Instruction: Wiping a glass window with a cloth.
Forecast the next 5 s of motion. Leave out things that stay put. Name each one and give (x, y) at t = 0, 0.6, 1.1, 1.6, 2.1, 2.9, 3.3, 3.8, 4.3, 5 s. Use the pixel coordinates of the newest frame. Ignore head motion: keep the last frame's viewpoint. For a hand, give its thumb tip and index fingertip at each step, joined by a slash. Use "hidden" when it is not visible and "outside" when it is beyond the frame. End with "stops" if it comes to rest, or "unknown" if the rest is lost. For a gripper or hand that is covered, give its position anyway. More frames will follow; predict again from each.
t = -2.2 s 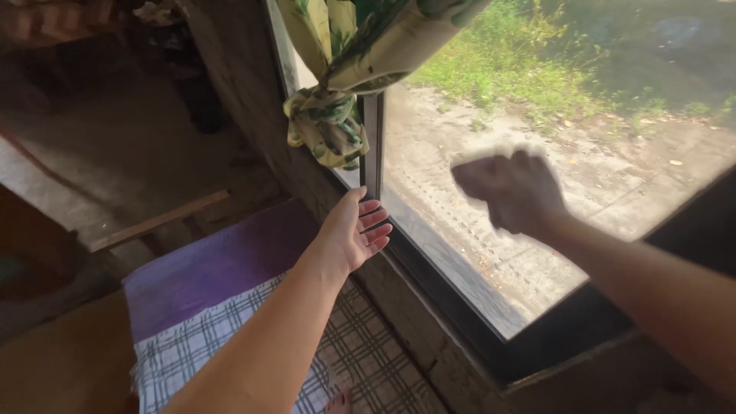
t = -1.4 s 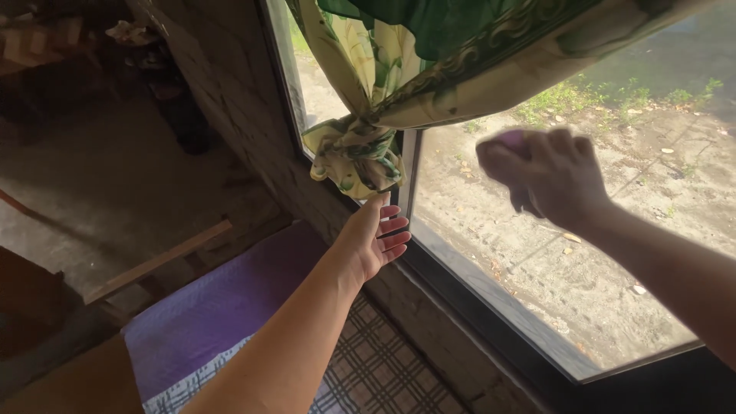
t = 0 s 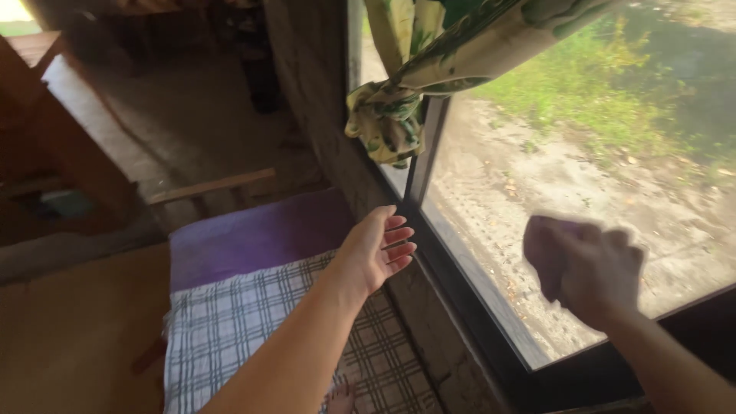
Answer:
purple cloth: (554, 253) (597, 235) (589, 221) (567, 221) (517, 224) (472, 127) (497, 230) (500, 239) (501, 239) (493, 236)
left hand: (392, 210)/(400, 223) (382, 209)/(391, 222) (382, 200)/(391, 213) (401, 187)/(411, 198) (408, 201)/(415, 211) (389, 194)/(400, 204) (366, 187)/(375, 196) (357, 184)/(367, 192) (360, 186)/(368, 192) (346, 186)/(356, 192)
right hand: (545, 269)/(538, 225) (578, 243)/(576, 229) (589, 234)/(590, 211) (557, 238)/(552, 206) (500, 222)/(506, 227) (475, 133)/(459, 128) (494, 237)/(479, 228) (482, 232)/(472, 224) (519, 254)/(470, 226) (487, 231)/(470, 224)

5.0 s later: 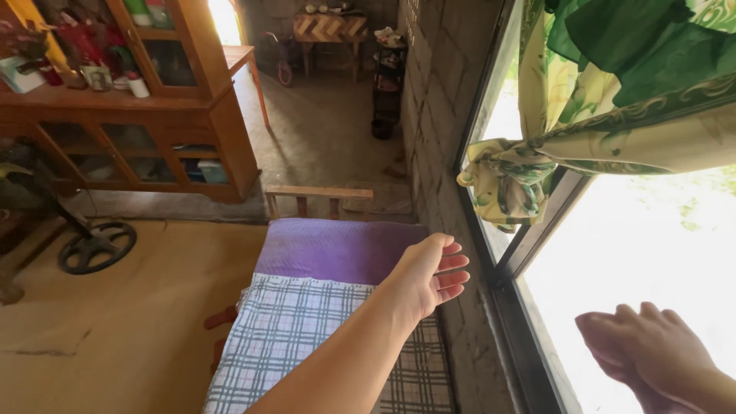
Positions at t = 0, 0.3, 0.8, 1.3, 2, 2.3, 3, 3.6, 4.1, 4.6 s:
purple cloth: (615, 351) (626, 259) (630, 322) (614, 386) (645, 365) (687, 312) (658, 389) (655, 369) (663, 363) (655, 375)
left hand: (448, 242)/(457, 250) (452, 242)/(461, 250) (444, 239)/(452, 247) (449, 242)/(456, 250) (474, 256)/(481, 266) (479, 265)/(488, 274) (492, 264)/(500, 275) (481, 260)/(490, 271) (488, 263)/(497, 275) (487, 264)/(494, 274)
right hand: (608, 340)/(585, 324) (632, 263)/(613, 247) (625, 322)/(610, 310) (597, 388)/(597, 365) (640, 357)/(629, 339) (661, 322)/(639, 315) (652, 403)/(663, 354) (677, 399)/(654, 339) (655, 374)/(660, 330) (658, 382)/(654, 333)

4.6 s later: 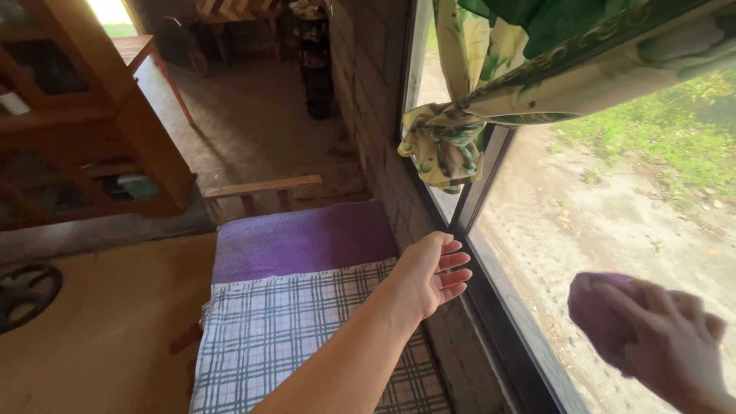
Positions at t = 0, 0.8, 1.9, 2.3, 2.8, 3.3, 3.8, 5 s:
purple cloth: (606, 315) (663, 222) (640, 239) (638, 315) (661, 353) (667, 340) (644, 342) (664, 250)
left hand: (448, 240)/(456, 249) (447, 246)/(456, 254) (433, 244)/(441, 250) (452, 248)/(459, 257) (492, 277)/(499, 286) (533, 276)/(540, 286) (526, 275)/(532, 283) (719, 282)/(655, 233)
right hand: (609, 321)/(601, 278) (658, 233)/(643, 219) (621, 263)/(599, 245) (647, 329)/(634, 286) (667, 390)/(660, 327) (664, 379)/(657, 320) (641, 365)/(626, 312) outside

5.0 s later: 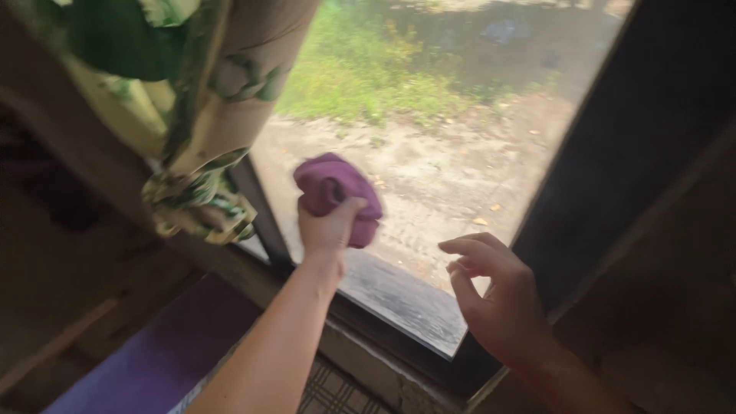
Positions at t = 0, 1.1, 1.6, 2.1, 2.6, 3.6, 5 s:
purple cloth: (338, 195) (424, 230) (438, 251) (360, 218) (380, 234) (388, 234) (381, 231)
left hand: (366, 201)/(335, 185) (450, 263)/(420, 212) (471, 276)/(428, 223) (391, 231)/(345, 201) (405, 255)/(371, 204) (412, 252)/(390, 211) (402, 253)/(373, 211)
right hand: (455, 267)/(444, 248) (492, 390)/(492, 372) outside/(590, 413) outside/(582, 409) (486, 357)/(500, 326) (432, 300)/(444, 278) (442, 274)/(446, 257)

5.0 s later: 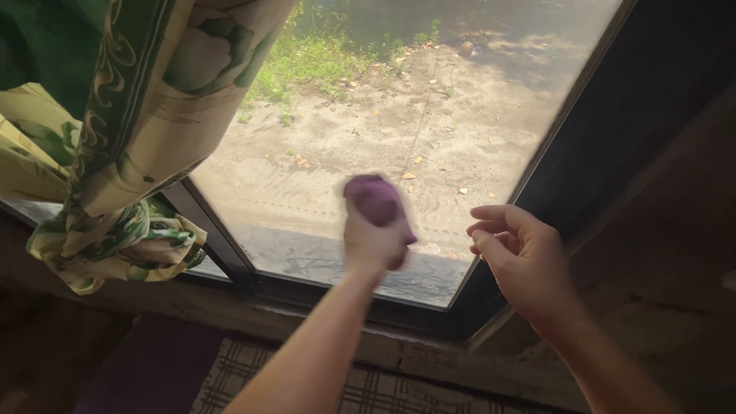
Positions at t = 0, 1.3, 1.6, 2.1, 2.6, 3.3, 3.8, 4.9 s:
purple cloth: (377, 208) (435, 203) (324, 198) (327, 209) (386, 232) (429, 255) (435, 244) (341, 162)
left hand: (410, 225)/(359, 190) (458, 222)/(403, 180) (356, 206)/(295, 184) (349, 215)/(309, 190) (412, 247)/(350, 213) (442, 244)/(389, 235) (451, 233)/(400, 225) (368, 185)/(336, 141)
right hand: (478, 234)/(472, 215) (481, 234)/(476, 219) (488, 236)/(480, 221) (495, 232)/(486, 218) (489, 234)/(480, 221) (524, 245)/(512, 231) (538, 249)/(527, 235) (491, 234)/(479, 221)

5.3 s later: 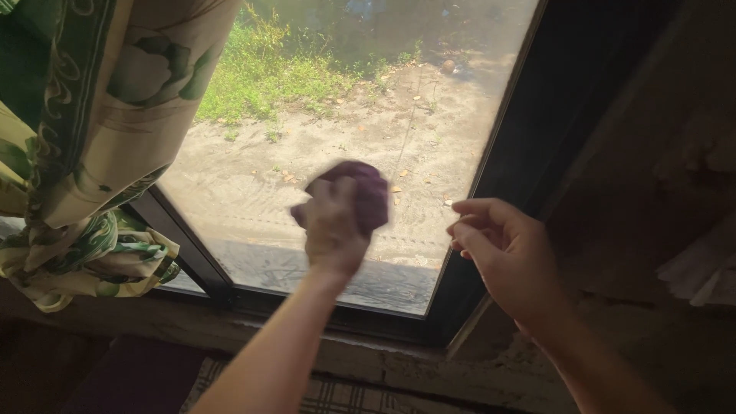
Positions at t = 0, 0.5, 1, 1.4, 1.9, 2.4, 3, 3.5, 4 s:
purple cloth: (350, 198) (364, 198) (373, 208) (278, 180) (299, 186) (320, 183) (312, 193) (318, 185) (316, 187)
left hand: (364, 224)/(351, 181) (385, 223)/(359, 181) (377, 218)/(372, 183) (307, 197)/(261, 164) (326, 201)/(294, 169) (345, 205)/(313, 164) (337, 217)/(309, 178) (349, 205)/(315, 165) (339, 204)/(305, 170)
right hand: (458, 229)/(452, 211) (439, 230)/(435, 212) (446, 228)/(441, 212) (463, 236)/(456, 216) (453, 222)/(446, 210) (454, 220)/(446, 206) (458, 219)/(450, 208) (460, 220)/(452, 209) (457, 223)/(448, 213)

